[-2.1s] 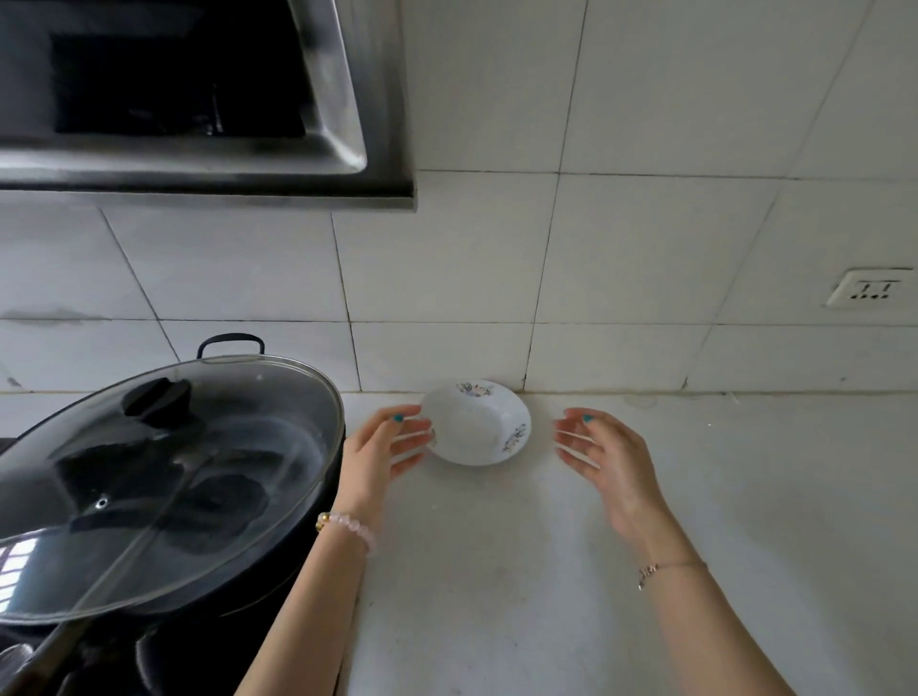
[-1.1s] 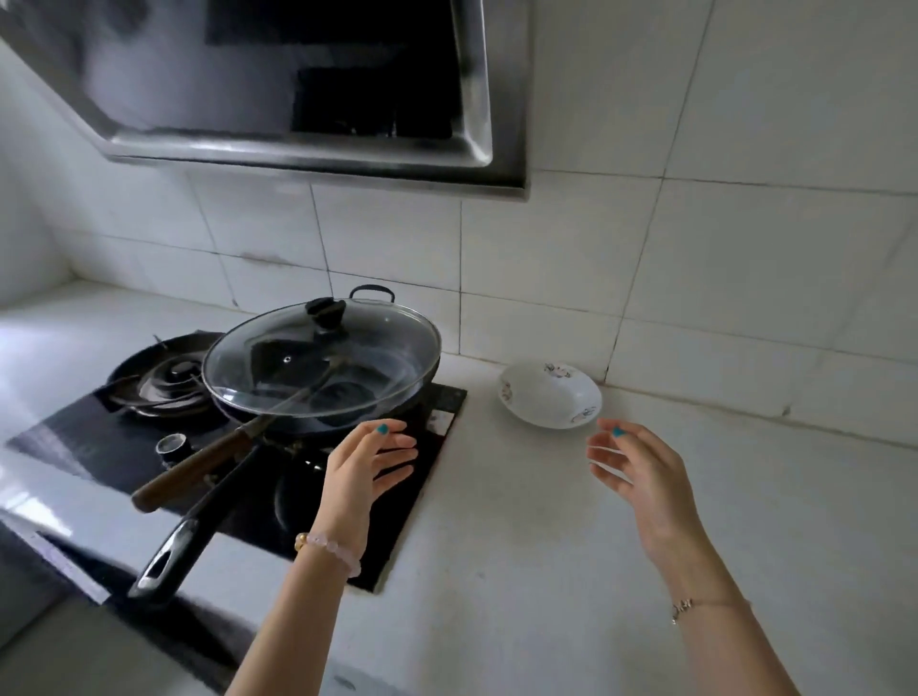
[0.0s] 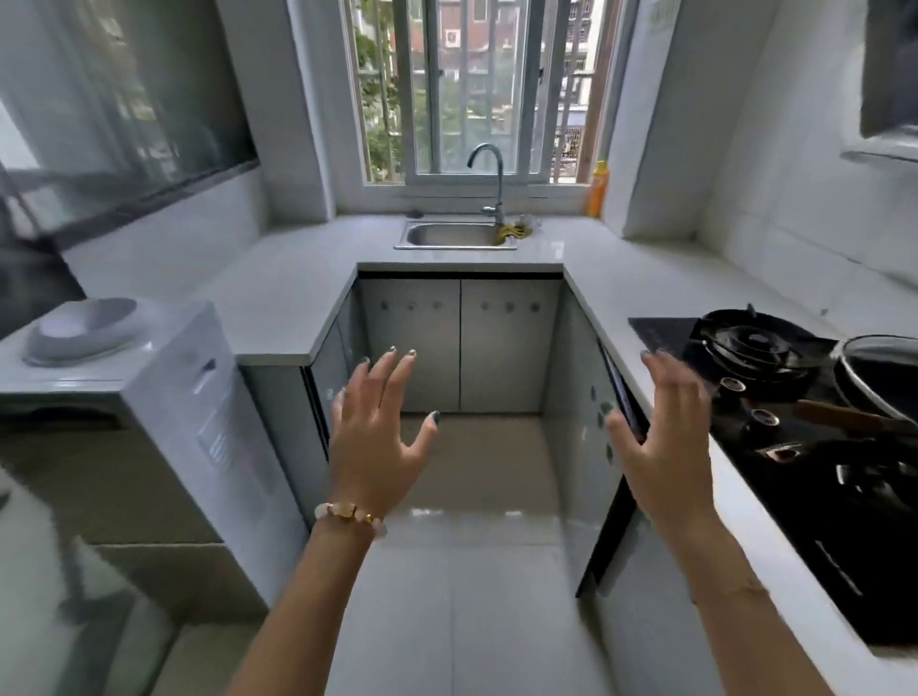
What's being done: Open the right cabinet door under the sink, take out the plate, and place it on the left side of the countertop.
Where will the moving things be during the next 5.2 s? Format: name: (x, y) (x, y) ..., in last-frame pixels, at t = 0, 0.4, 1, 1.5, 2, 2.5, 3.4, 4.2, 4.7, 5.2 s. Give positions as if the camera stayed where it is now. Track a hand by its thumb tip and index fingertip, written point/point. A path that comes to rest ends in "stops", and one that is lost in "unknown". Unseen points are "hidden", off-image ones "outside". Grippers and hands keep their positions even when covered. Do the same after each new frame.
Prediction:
gray cabinet door, right-hinged: (506, 344) (506, 344) (506, 344) (506, 344) (506, 344) (506, 344) (506, 344) (523, 335) (523, 344) (546, 352)
left hand: (432, 416)/(410, 360) (337, 359)/(316, 300) (327, 312)/(312, 275) (369, 270)/(355, 246) (407, 260)/(398, 236) (416, 248)/(410, 229) (417, 251)/(411, 241) (427, 253)/(423, 235) (436, 246)/(435, 231) (446, 248)/(446, 230)
right hand: (612, 404)/(640, 357) (472, 339)/(515, 293) (441, 295)/(464, 257) (456, 258)/(471, 230) (484, 256)/(499, 233) (476, 244)/(489, 227) (482, 271)/(472, 274) (487, 282)/(477, 292) (511, 299)/(503, 305) (551, 312)/(546, 322)

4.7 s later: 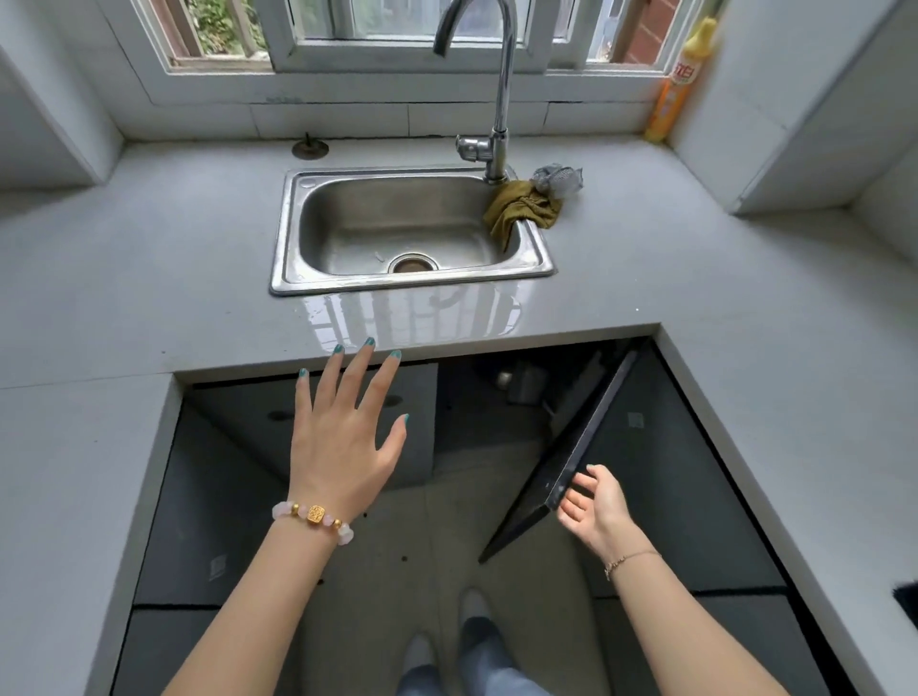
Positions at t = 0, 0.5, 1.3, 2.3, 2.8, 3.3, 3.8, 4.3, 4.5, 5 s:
gray cabinet door, right-hinged: (562, 452) (608, 476) (616, 479) (552, 425) (532, 416) stops
gray cabinet door, left-hinged: (287, 431) (287, 431) (287, 431) (287, 431) (287, 431) (287, 431) (360, 386) (338, 449) (308, 476) (241, 548)
left hand: (399, 418)/(388, 356) (427, 412)/(422, 350) (418, 415)/(409, 356) (349, 426)/(329, 369) (367, 390)/(381, 386) (380, 366)/(407, 358) (385, 362)/(414, 356) (398, 451)/(402, 454) (388, 496)/(376, 503) (245, 619)/(222, 609)
right hand: (583, 470)/(560, 473) (690, 528)/(670, 537) (704, 527)/(709, 522) (505, 436)/(495, 436) (533, 399)/(517, 392) (529, 320)/(526, 299) (544, 306)/(552, 270) (524, 343)/(532, 302) (491, 374)/(498, 331) (425, 413)/(431, 367)

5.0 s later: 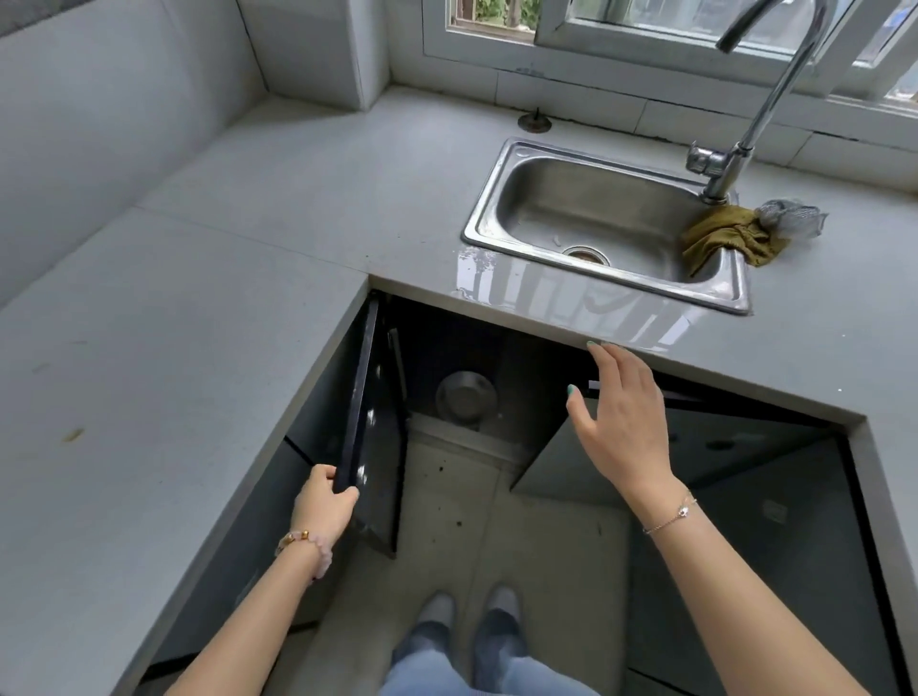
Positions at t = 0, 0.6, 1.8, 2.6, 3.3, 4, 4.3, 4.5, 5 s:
white plate with floral pattern: (466, 397) (466, 397) (466, 397) (466, 397) (466, 397) (464, 406) (466, 441) (473, 452) (491, 436)
gray cabinet door, left-hinged: (373, 431) (347, 432) (274, 447) stops
left hand: (353, 488)/(338, 471) (316, 491)/(273, 457) (337, 473)/(324, 454) (434, 410)/(421, 381) (426, 451)/(416, 427) (415, 461)/(407, 438) (423, 464)/(412, 437) (425, 463)/(412, 434) (397, 475)/(377, 433)
right hand: (573, 388)/(593, 349) (559, 388)/(575, 347) (579, 385)/(591, 349) (489, 440)/(496, 418) (477, 428)/(471, 428) (463, 431)/(470, 429) (479, 474)/(478, 469) (493, 491)/(490, 480) (532, 482)/(525, 473)

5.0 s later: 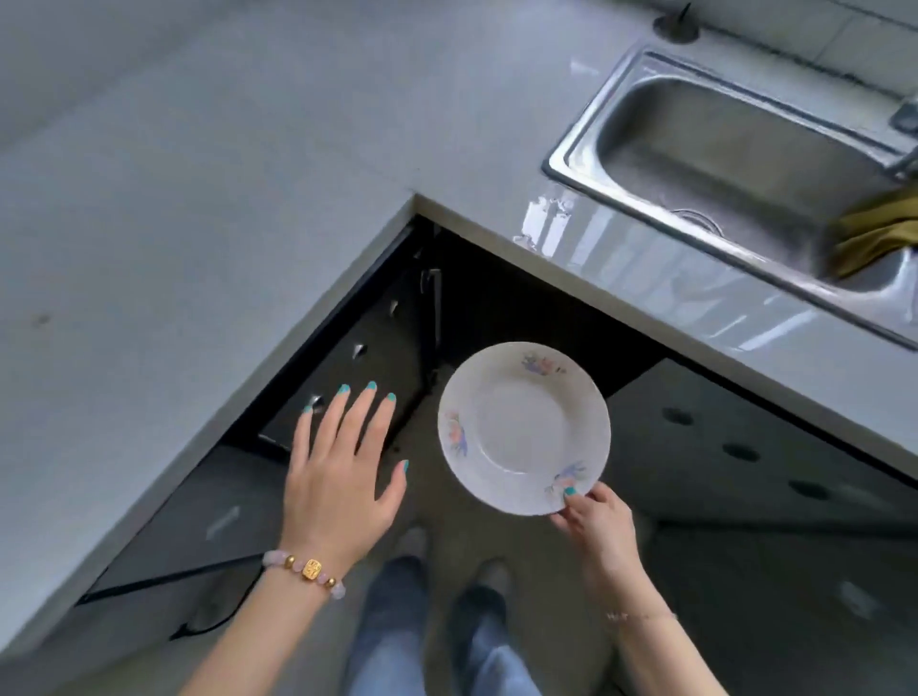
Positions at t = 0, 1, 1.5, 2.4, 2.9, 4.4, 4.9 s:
white plate with floral pattern: (524, 428) (575, 359) (611, 349) (805, 407) outside hidden hidden
gray cabinet door, left-hinged: (351, 366) (324, 385) (414, 390) (555, 436) (594, 414) hidden hidden
left hand: (395, 458)/(382, 399) (249, 477)/(236, 452) (398, 534)/(411, 507) (587, 381)/(602, 369) (846, 418)/(828, 417) outside unknown
right hand: (560, 496)/(554, 483) (615, 449)/(612, 424) (660, 438)/(657, 413) (856, 517)/(858, 490) outside unknown

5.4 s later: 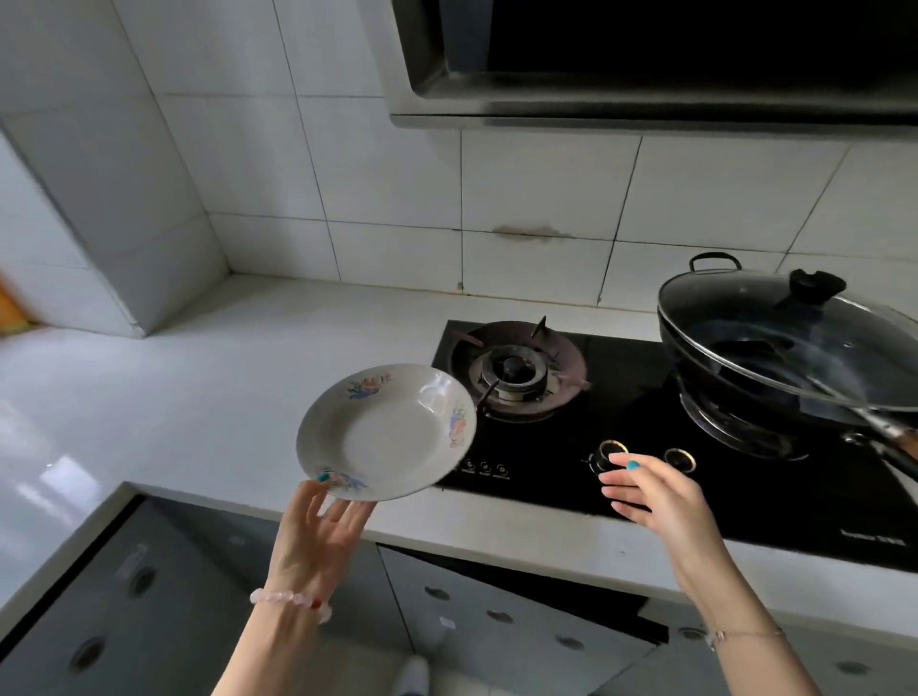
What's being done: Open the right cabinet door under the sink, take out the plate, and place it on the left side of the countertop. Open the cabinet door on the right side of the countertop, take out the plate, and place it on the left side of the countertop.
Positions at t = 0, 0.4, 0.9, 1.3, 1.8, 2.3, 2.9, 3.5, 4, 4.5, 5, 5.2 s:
white plate with floral pattern: (387, 432) (360, 362) (379, 328) (392, 313) (399, 305) (405, 302) stops
left hand: (338, 480)/(344, 460) (326, 394)/(334, 385) (354, 347)/(362, 344) (371, 332)/(373, 332) (382, 323)/(384, 322) (386, 320)/(390, 320) (386, 319)/(387, 321) (371, 290)/(377, 283) (370, 288)/(367, 262) (358, 333)/(344, 300) (342, 482)/(312, 428) (289, 557)/(246, 486)
right hand: (630, 468)/(606, 460) (542, 370)/(525, 365) (507, 337)/(493, 333) (514, 330)/(499, 325) (512, 324)/(498, 320) (509, 322)/(495, 318) (505, 316)/(491, 313) (509, 315)/(495, 308) (501, 306)/(520, 282) (491, 342)/(513, 303) (492, 435)/(506, 379) (462, 475)/(469, 405)

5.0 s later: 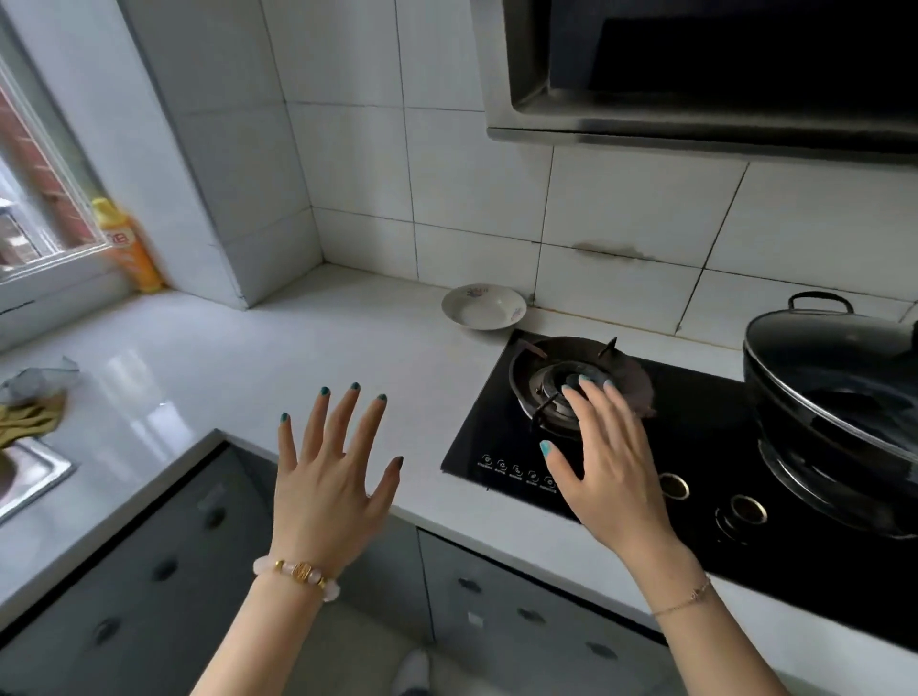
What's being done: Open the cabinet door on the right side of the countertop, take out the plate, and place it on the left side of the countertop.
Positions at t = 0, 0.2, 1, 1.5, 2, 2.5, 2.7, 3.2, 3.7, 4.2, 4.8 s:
left hand: (399, 458)/(379, 405) (345, 514)/(318, 445) outside/(77, 651) outside outside unknown
right hand: (546, 441)/(567, 389) (512, 472)/(526, 408) (406, 599)/(429, 504) outside/(443, 648) outside unknown

